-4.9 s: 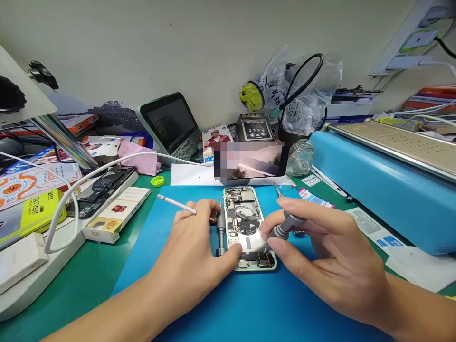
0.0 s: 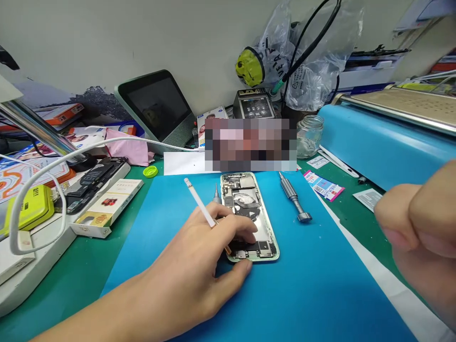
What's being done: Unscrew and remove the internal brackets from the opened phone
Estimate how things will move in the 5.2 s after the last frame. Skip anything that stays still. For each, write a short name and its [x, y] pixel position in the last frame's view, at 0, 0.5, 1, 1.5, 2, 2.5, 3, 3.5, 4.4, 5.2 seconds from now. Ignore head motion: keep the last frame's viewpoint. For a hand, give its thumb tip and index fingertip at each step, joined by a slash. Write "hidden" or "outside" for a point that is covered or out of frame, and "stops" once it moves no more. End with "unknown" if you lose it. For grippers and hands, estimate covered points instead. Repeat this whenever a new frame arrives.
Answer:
white cigarette: [203, 209] [200, 209] [201, 210] [204, 204] [205, 201] stops
gray precision screwdriver: hidden hidden hidden [319, 193] [311, 198] [309, 205] [304, 215] [302, 214] [297, 219] [299, 222]

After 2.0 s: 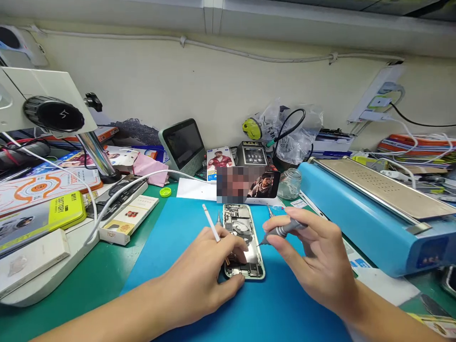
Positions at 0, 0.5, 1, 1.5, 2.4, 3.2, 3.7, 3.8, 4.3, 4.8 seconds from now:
gray precision screwdriver: [282, 230] [282, 234] [279, 241] [278, 240] [275, 243] [276, 245] [277, 242] [275, 243] [276, 239] [279, 239]
left hand: [235, 277]/[248, 262] [234, 276]/[249, 262] [236, 274]/[249, 265] [235, 275]/[249, 264] [235, 275]/[249, 264] [237, 269]/[250, 263] [235, 271]/[250, 266] [235, 271]/[250, 267] [237, 273]/[251, 266] [237, 277]/[251, 271]
right hand: [274, 235]/[286, 207] [276, 243]/[282, 215] [271, 249]/[275, 223] [270, 249]/[272, 222] [270, 253]/[270, 228] [273, 253]/[271, 226] [276, 249]/[274, 224] [276, 251]/[274, 223] [269, 248]/[273, 218] [272, 247]/[277, 218]

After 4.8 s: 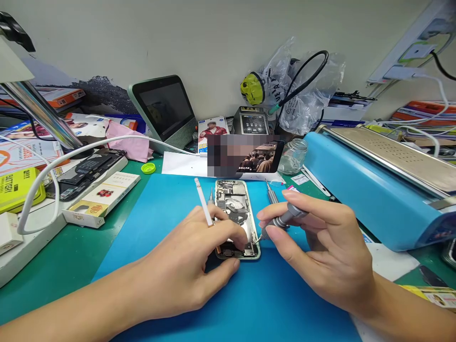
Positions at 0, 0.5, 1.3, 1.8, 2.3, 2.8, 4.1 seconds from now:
white cigarette: [204, 204] [204, 203] [201, 203] [191, 195] [190, 195] [181, 193] [175, 191]
gray precision screwdriver: [284, 219] [285, 222] [286, 223] [267, 232] [271, 242] [274, 241] [288, 193]
small black phone component: [247, 250] [247, 250] [247, 250] [244, 247] [246, 248] [246, 248] [266, 203]
left hand: [230, 258]/[246, 253] [231, 257]/[247, 252] [231, 256]/[246, 244] [222, 245]/[237, 234] [217, 233]/[231, 232] [200, 228]/[222, 219] [196, 227]/[217, 223]
right hand: [273, 227]/[285, 193] [274, 228]/[289, 192] [278, 227]/[291, 192] [252, 246]/[250, 234] [248, 251]/[246, 242] [255, 248]/[248, 243] [271, 197]/[269, 196]

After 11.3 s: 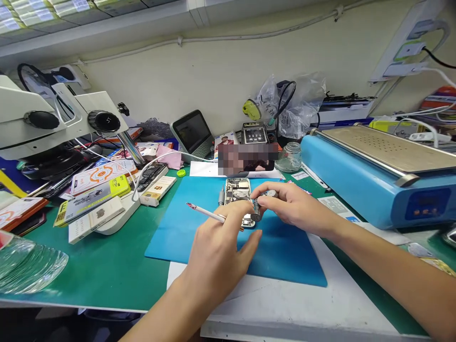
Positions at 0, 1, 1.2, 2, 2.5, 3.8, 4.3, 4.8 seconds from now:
white cigarette: [210, 214] [161, 173] [157, 175] [155, 192] [194, 193] [155, 190] [184, 178] [201, 174]
gray precision screwdriver: [269, 194] [272, 197] [271, 205] [268, 204] [268, 202] [281, 206] stops
gray precision screwdriver: [221, 198] [221, 198] [221, 198] [221, 198] [219, 201] [210, 201] [222, 188] [232, 177]
gray precision screwdriver: [253, 206] [222, 188] [219, 191] [185, 194] [188, 192] stops
left hand: [252, 226]/[258, 210] [220, 190]/[217, 183] [214, 190]/[211, 184] [182, 203]/[186, 198] [214, 219]/[221, 206] [210, 203]/[205, 201] [243, 200]/[231, 197] [219, 194]/[219, 195]
right hand: [255, 197]/[250, 202] [260, 198]/[267, 209] [262, 208]/[271, 216] [257, 210]/[262, 217] [265, 208]/[258, 212] [275, 185]/[266, 193] [246, 210]/[230, 195] [234, 188]/[231, 158]

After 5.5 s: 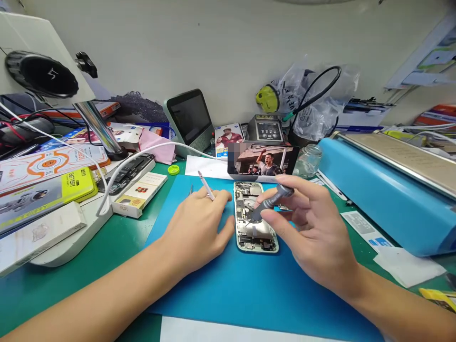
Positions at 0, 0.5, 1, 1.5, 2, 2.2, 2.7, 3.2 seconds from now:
white cigarette: [207, 186] [201, 194] [209, 196] [207, 197] stops
gray precision screwdriver: [269, 203] [257, 208] [253, 210] stops
left hand: [228, 214]/[230, 207] [230, 219]/[238, 202] [230, 223]/[237, 205] [232, 223]/[237, 215] [232, 223]/[239, 218] [232, 221]/[241, 213] [233, 222]/[237, 216] [233, 222]/[238, 212]
right hand: [264, 212]/[271, 179] [254, 216]/[260, 183] [250, 218]/[253, 187] [245, 222]/[247, 192] [247, 220]/[246, 187] stops

